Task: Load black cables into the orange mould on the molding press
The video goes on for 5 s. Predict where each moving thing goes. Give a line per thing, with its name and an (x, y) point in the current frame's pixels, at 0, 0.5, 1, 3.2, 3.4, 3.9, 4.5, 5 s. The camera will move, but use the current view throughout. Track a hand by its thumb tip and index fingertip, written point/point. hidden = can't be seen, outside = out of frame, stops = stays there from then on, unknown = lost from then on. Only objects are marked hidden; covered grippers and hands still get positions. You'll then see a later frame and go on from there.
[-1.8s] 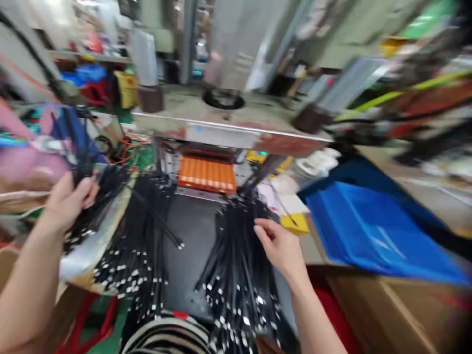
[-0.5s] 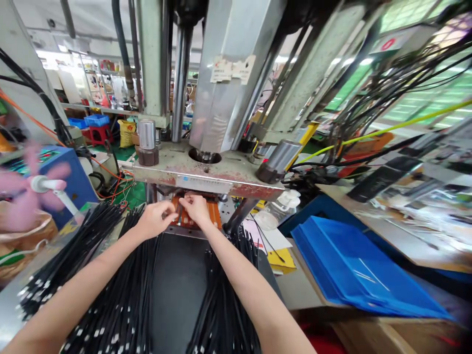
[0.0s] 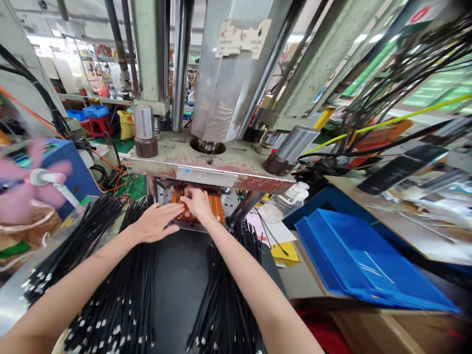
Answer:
pair of black cables: (181, 199) (175, 209) stops
pair of black cables: hidden hidden hidden (187, 206) (196, 201) stops
pair of black cables: hidden hidden hidden hidden hidden hidden (203, 229) (208, 219)
right hand: (183, 195)/(182, 193) (183, 201)/(188, 201) (232, 241)/(237, 249) (194, 201)/(195, 202) (213, 211)/(214, 212) (228, 244)/(230, 253) (207, 227)/(206, 231) (201, 229)/(200, 231)

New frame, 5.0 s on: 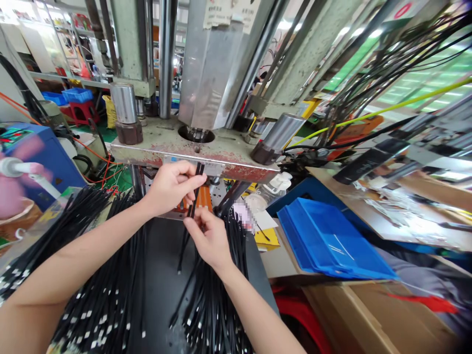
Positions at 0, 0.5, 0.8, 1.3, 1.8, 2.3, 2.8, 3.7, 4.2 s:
pair of black cables: (192, 208) (202, 188) (194, 191) (191, 196) (193, 191) stops
pair of black cables: hidden hidden hidden hidden hidden (203, 224) (200, 223) (204, 192) (201, 197)
left hand: (210, 180)/(197, 186) (194, 196)/(200, 188) (185, 220)/(195, 209) (198, 180)/(197, 177) (157, 209)/(151, 208) (161, 209)/(156, 210) (212, 203)/(213, 206) (198, 222)/(208, 210) (208, 180)/(208, 175)
right hand: (187, 219)/(186, 222) (193, 184)/(194, 192) (194, 191)/(190, 192) (194, 193)/(196, 191) (219, 230)/(227, 237) (207, 229)/(206, 228) (200, 216)/(198, 225) (205, 185)/(203, 192) (205, 199)/(205, 191)

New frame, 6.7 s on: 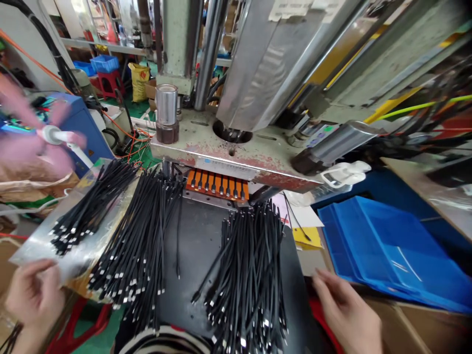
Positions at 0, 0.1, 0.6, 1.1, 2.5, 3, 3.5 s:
pair of black cables: (179, 226) (179, 226) (179, 226) hidden (178, 214) (174, 224) (171, 231)
left hand: (71, 260)/(72, 252) (111, 251)/(113, 244) (185, 195)/(177, 192) (185, 196)/(178, 194) (178, 191)/(172, 196) unknown
right hand: (306, 277)/(305, 271) (273, 247)/(270, 240) (207, 191)/(202, 181) (277, 248)/(282, 264) (193, 257)/(192, 258) (275, 254)/(281, 266) (272, 237)/(276, 246)

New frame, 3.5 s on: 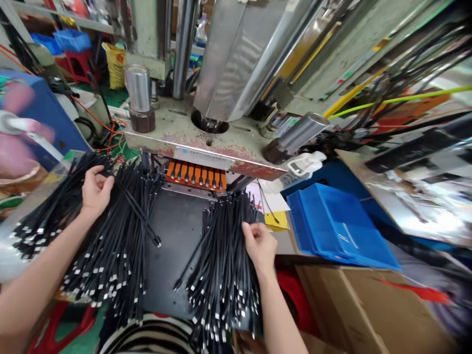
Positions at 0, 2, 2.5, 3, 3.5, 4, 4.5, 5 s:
bunch of black cables: hidden hidden hidden (190, 173) (200, 183) (170, 205) hidden hidden
pair of black cables: (136, 209) (136, 209) (136, 209) (136, 209) (136, 209) (136, 209) (136, 209) (151, 227)

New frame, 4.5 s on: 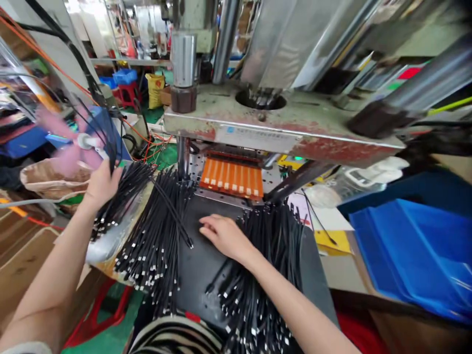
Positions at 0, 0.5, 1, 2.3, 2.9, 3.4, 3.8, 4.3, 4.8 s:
pair of black cables: (172, 210) (181, 218) (225, 176) (213, 172) (225, 160) stops
pair of black cables: hidden hidden hidden hidden hidden (241, 193) (244, 161) (227, 165) (223, 177)
right hand: (205, 229)/(201, 226) (186, 237)/(184, 232) (211, 171)/(216, 179) (223, 172)/(227, 171) (262, 212)/(261, 218) (240, 196)/(234, 203) (225, 177)/(225, 182) (228, 165)/(225, 163) (228, 168)/(230, 170)

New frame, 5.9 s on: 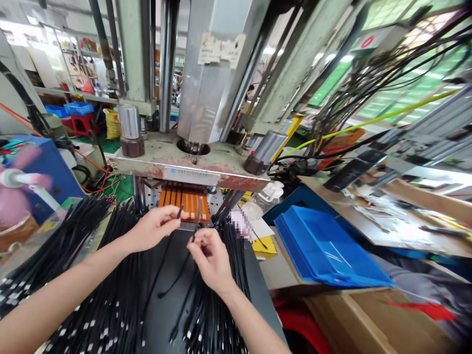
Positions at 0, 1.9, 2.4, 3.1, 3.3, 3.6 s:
pair of black cables: (187, 232) (191, 205) (188, 204) (188, 204) (188, 204) hidden
pair of black cables: hidden hidden hidden (171, 222) (177, 223) (190, 221)
right hand: (192, 242)/(193, 239) (194, 200)/(196, 201) (223, 246)/(228, 255) (183, 244)/(182, 250) (184, 239)/(178, 242) (187, 241)/(187, 246)

